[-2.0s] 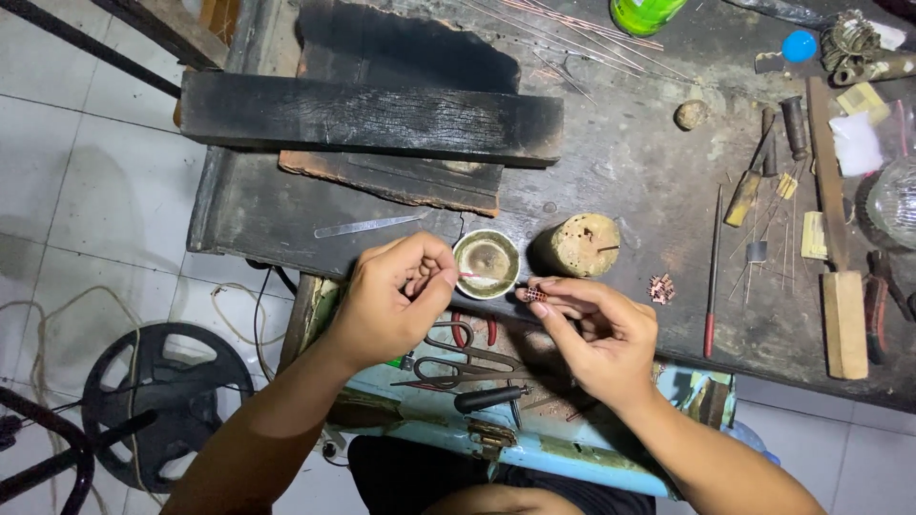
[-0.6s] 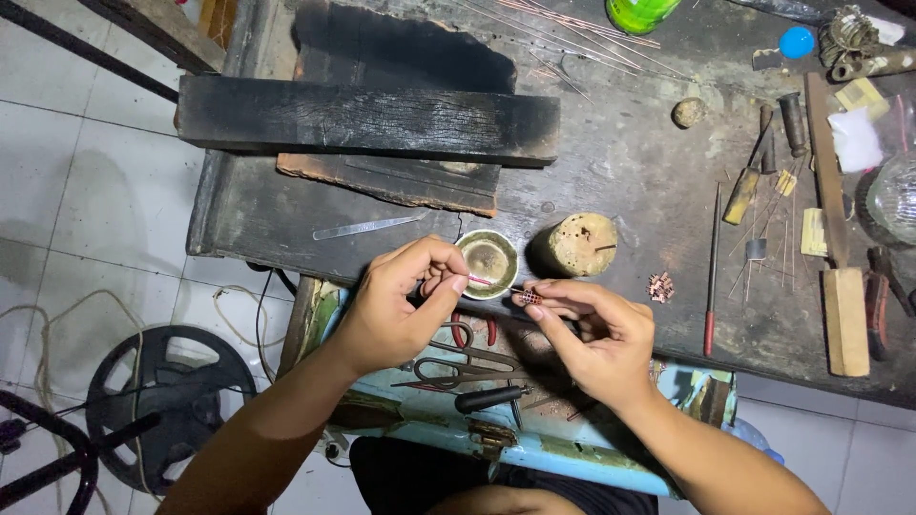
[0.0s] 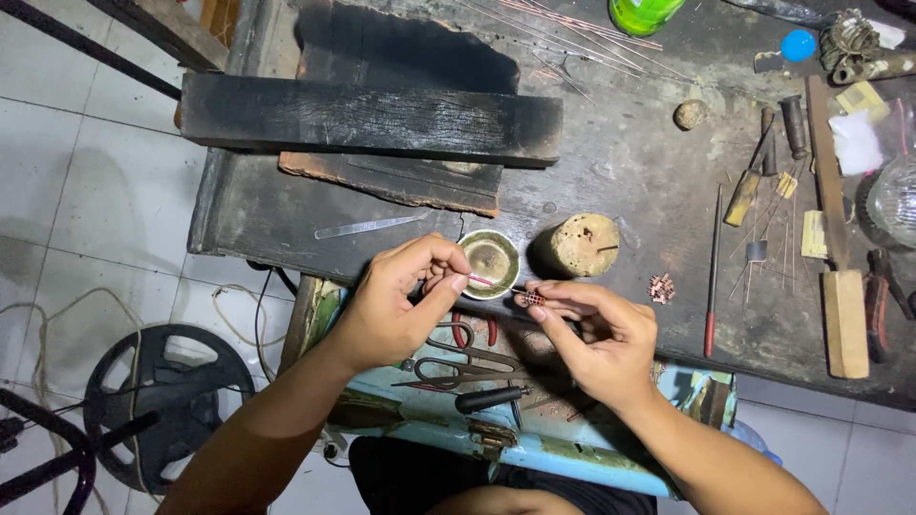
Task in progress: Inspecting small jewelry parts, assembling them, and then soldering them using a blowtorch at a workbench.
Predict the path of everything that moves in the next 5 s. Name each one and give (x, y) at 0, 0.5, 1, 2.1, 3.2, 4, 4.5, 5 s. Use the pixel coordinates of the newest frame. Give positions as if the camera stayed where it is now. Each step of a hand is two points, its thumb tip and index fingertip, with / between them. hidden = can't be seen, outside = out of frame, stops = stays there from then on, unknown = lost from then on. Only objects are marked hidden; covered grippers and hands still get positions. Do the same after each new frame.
thin red-handled applicator pick: (484, 282) (483, 282) (484, 282) (466, 265) (481, 287) (484, 287) (479, 284) (461, 263)
left hand: (459, 275)/(469, 276) (459, 275)/(467, 275) (460, 275)/(468, 275) (437, 263)/(440, 271) (456, 277)/(459, 284) (462, 279)/(469, 281) (456, 277)/(463, 280) (439, 269)/(441, 262)

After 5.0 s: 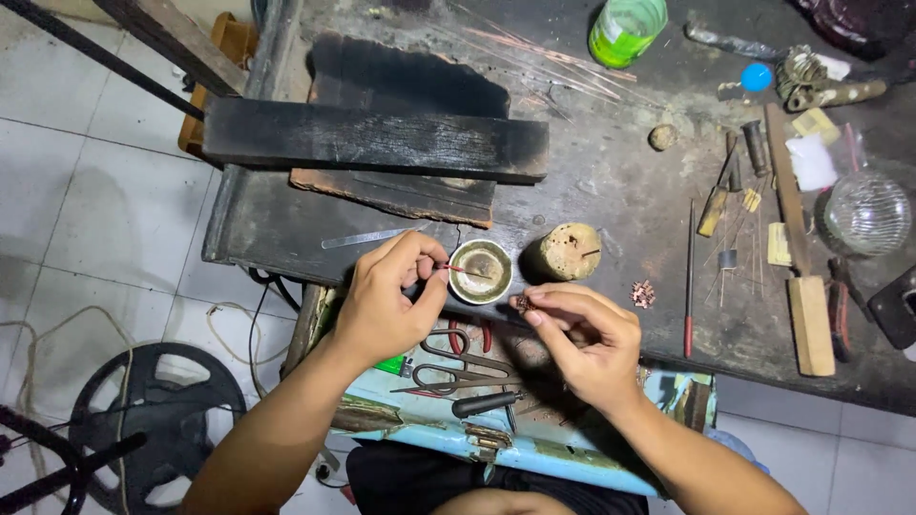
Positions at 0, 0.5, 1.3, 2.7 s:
thin red-handled applicator pick: (459, 269) (457, 266) (424, 223) (447, 266)
small beaded copper jewelry piece: (520, 302) (520, 302) (452, 144) (449, 136)
left hand: (439, 274)/(441, 267) (428, 258)/(427, 260) (402, 234)/(401, 238) (401, 233)/(399, 236)
right hand: (527, 311)/(532, 301) (521, 319)/(526, 303) (463, 150)/(460, 141) (457, 151)/(459, 131)

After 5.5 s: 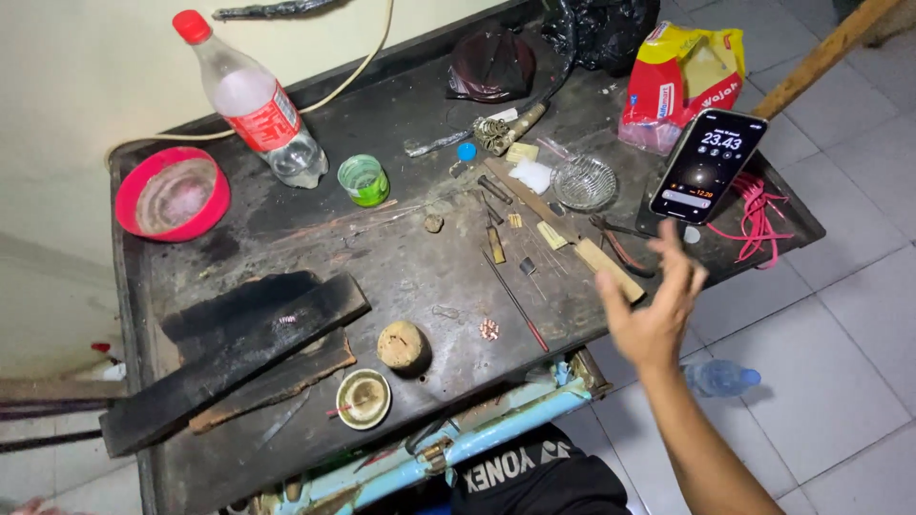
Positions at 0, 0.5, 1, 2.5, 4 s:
metal blowtorch with bent nozzle: hidden hidden outside (376, 411) (318, 434)
green lighter: (329, 495) (329, 495) hidden (333, 473) hidden
right hand: (602, 271)/(647, 246) (618, 230)/(665, 217) (469, 408)/(463, 386) (421, 507)/(410, 430) outside/(346, 460)

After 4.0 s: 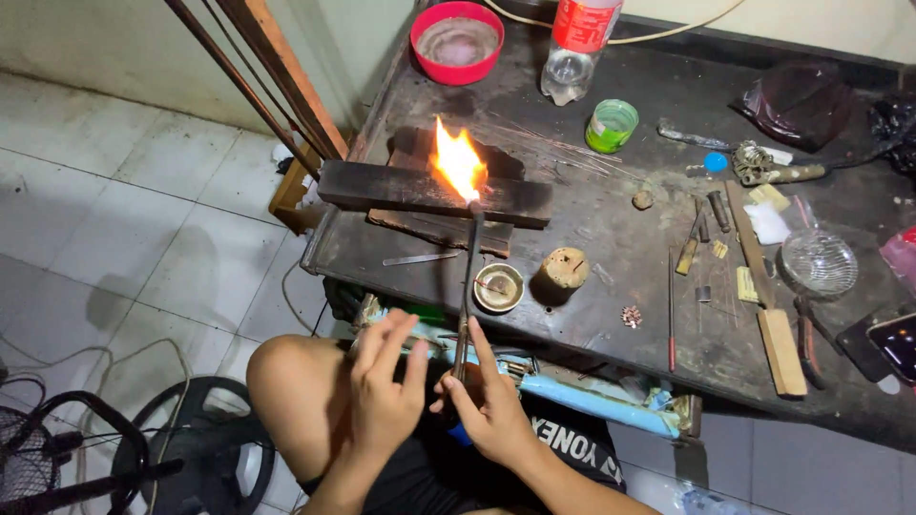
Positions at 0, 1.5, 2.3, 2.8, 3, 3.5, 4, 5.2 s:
metal blowtorch with bent nozzle: (468, 286) (426, 268) (426, 271) (426, 269) (436, 275) (426, 270) (435, 272) (438, 273)
right hand: (448, 383)/(474, 319) (428, 452)/(421, 414) (436, 458)/(438, 418) (441, 461)/(431, 416) (445, 464)/(427, 413) (440, 459)/(426, 408) (444, 461)/(422, 409) (442, 459)/(426, 418)

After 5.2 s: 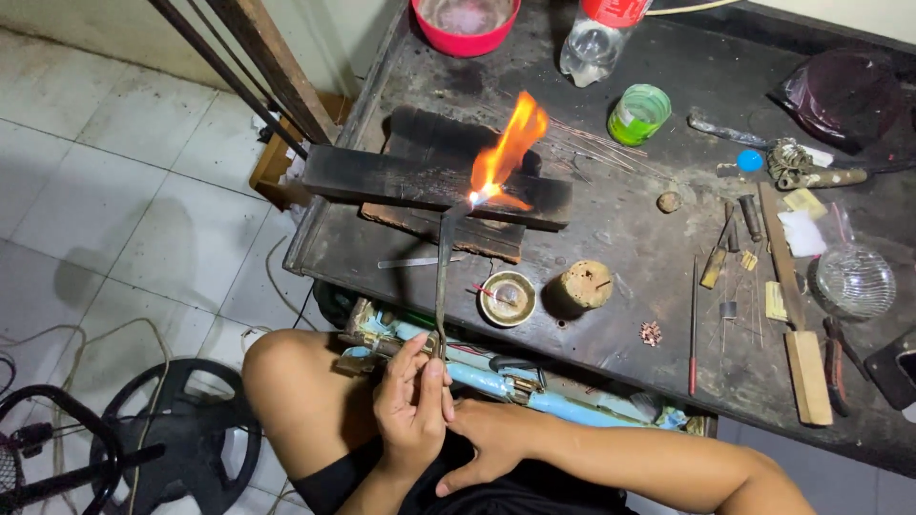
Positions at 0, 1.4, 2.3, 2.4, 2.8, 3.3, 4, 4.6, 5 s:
right hand: (441, 492)/(422, 437) (440, 492)/(437, 439) (440, 490)/(435, 436) (439, 489)/(445, 444) (443, 489)/(429, 435) stops

